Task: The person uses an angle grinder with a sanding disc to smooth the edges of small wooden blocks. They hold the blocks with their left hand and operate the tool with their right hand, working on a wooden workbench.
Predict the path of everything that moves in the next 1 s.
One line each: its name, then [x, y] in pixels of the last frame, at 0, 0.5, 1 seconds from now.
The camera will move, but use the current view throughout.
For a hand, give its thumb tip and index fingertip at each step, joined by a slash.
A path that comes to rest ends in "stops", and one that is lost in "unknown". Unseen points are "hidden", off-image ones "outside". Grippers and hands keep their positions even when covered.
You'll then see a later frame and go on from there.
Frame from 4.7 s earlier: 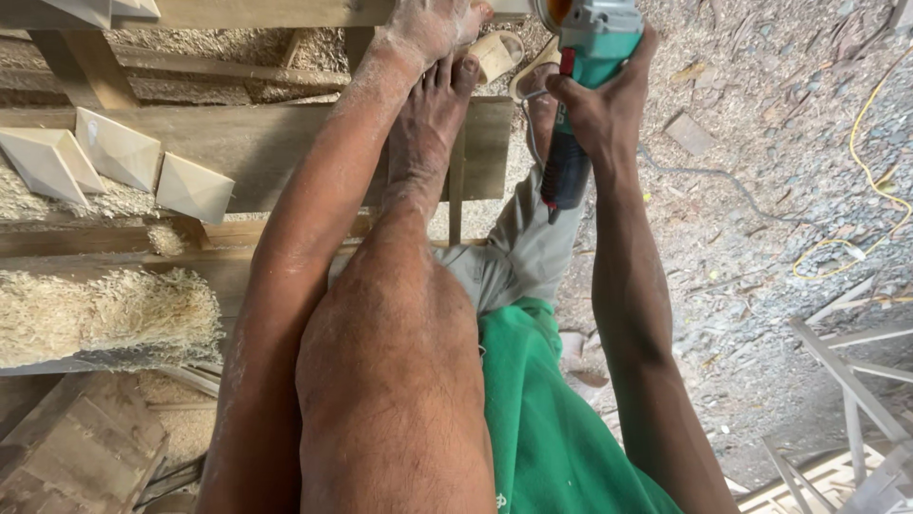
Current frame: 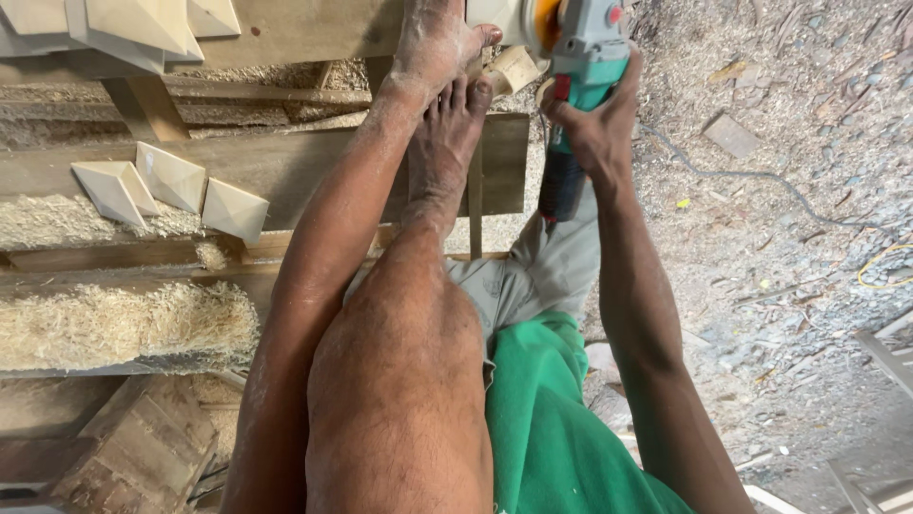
teal angle grinder with orange sanding disc: [585, 83] [617, 71] [609, 102]
pale pyramid-shaped wooden block: [495, 17] [506, 16] [518, 14]
right hand: [547, 101]/[610, 40] [595, 82]/[646, 44] [583, 107]/[630, 74]

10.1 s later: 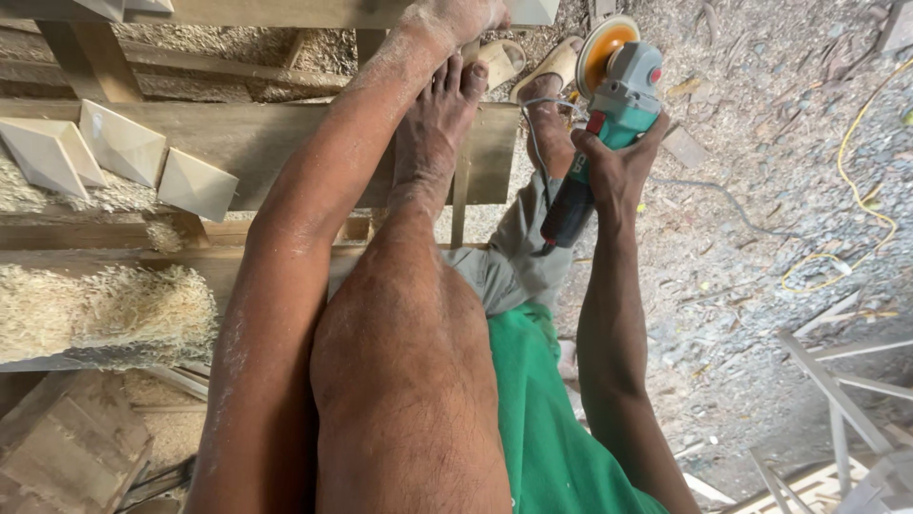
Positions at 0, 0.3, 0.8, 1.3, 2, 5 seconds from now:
teal angle grinder with orange sanding disc: [611, 131] [610, 135] [601, 143] [591, 149] [594, 151] [593, 80]
pale pyramid-shaped wooden block: [531, 9] outside outside outside outside outside
left hand: [509, 19]/outside outside outside outside outside [504, 13]/outside
right hand: [580, 132]/[639, 100] [580, 142]/[644, 111] [570, 150]/[630, 121] [558, 157]/[617, 127] [561, 158]/[620, 132] [558, 88]/[615, 56]

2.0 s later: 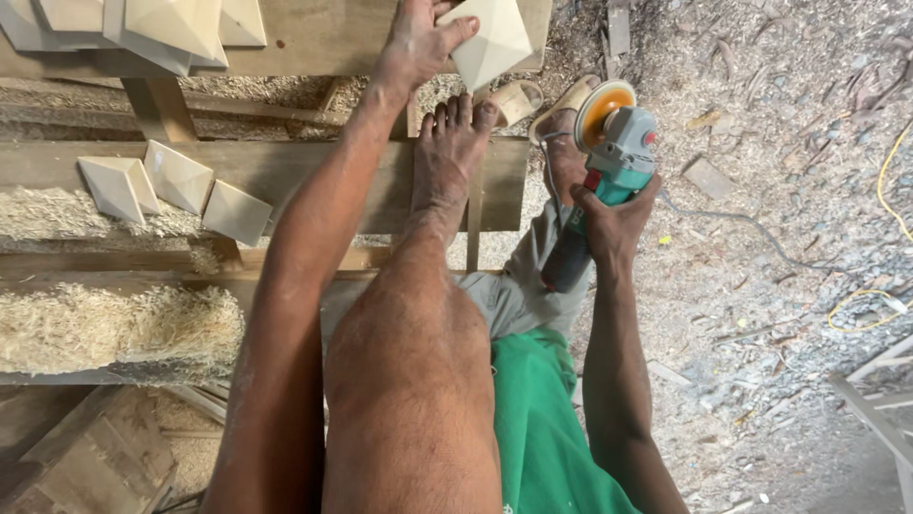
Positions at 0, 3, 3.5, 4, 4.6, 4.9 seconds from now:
teal angle grinder with orange sanding disc: [611, 183] [611, 120] [604, 109] [627, 144] [630, 144] [615, 119]
pale pyramid-shaped wooden block: [486, 37] [545, 46] hidden hidden [504, 18] [520, 23]
left hand: [474, 23]/[467, 2] [531, 61]/[521, 34] unknown
right hand: [578, 188]/[636, 167] [578, 125]/[631, 99] [567, 121]/[626, 86] [594, 144]/[646, 122] [594, 148]/[655, 123] [580, 130]/[640, 98]

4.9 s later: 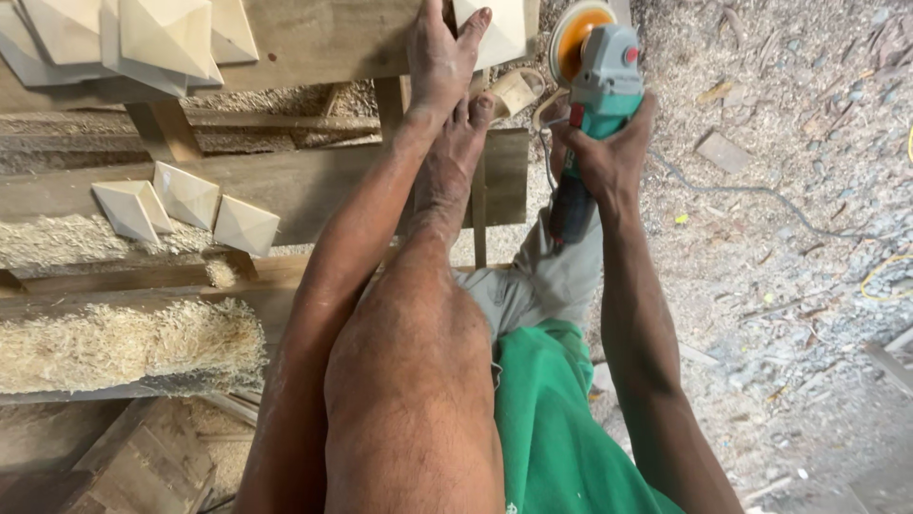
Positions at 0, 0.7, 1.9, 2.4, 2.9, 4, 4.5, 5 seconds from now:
teal angle grinder with orange sanding disc: [599, 114] [591, 98] [628, 162] [584, 169] [571, 158] [655, 180] [632, 180] [560, 153]
pale pyramid-shaped wooden block: [492, 26] [510, 38] [509, 32] [522, 47] [511, 42] hidden hidden [499, 37]
left hand: [488, 12]/outside [508, 81]/[511, 16] [514, 63]/[508, 26] [510, 70]/[524, 34] [512, 68]/[523, 30] unknown
right hand: [563, 130]/[623, 90] [553, 116]/[611, 67] [589, 174]/[649, 135] [543, 198]/[610, 124] [531, 189]/[592, 118] [610, 191]/[681, 155] [588, 202]/[666, 150] [524, 183]/[588, 106]

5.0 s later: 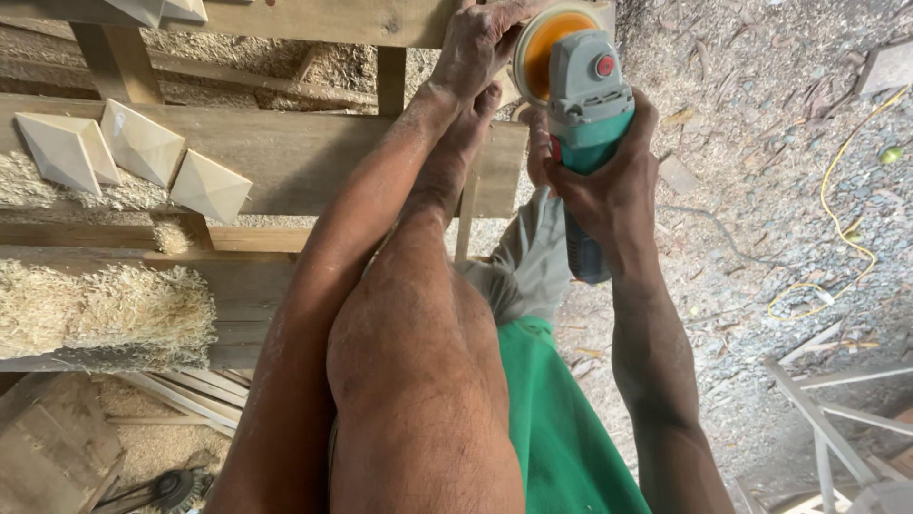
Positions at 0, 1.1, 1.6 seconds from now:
teal angle grinder with orange sanding disc: [588, 131] [594, 126] [682, 154]
pale pyramid-shaped wooden block: [525, 10] [524, 13] [577, 12]
left hand: [531, 28]/outside [532, 35]/[542, 7] [569, 29]/outside
right hand: [546, 159]/[623, 87] [552, 152]/[623, 95] [642, 160]/[709, 133]

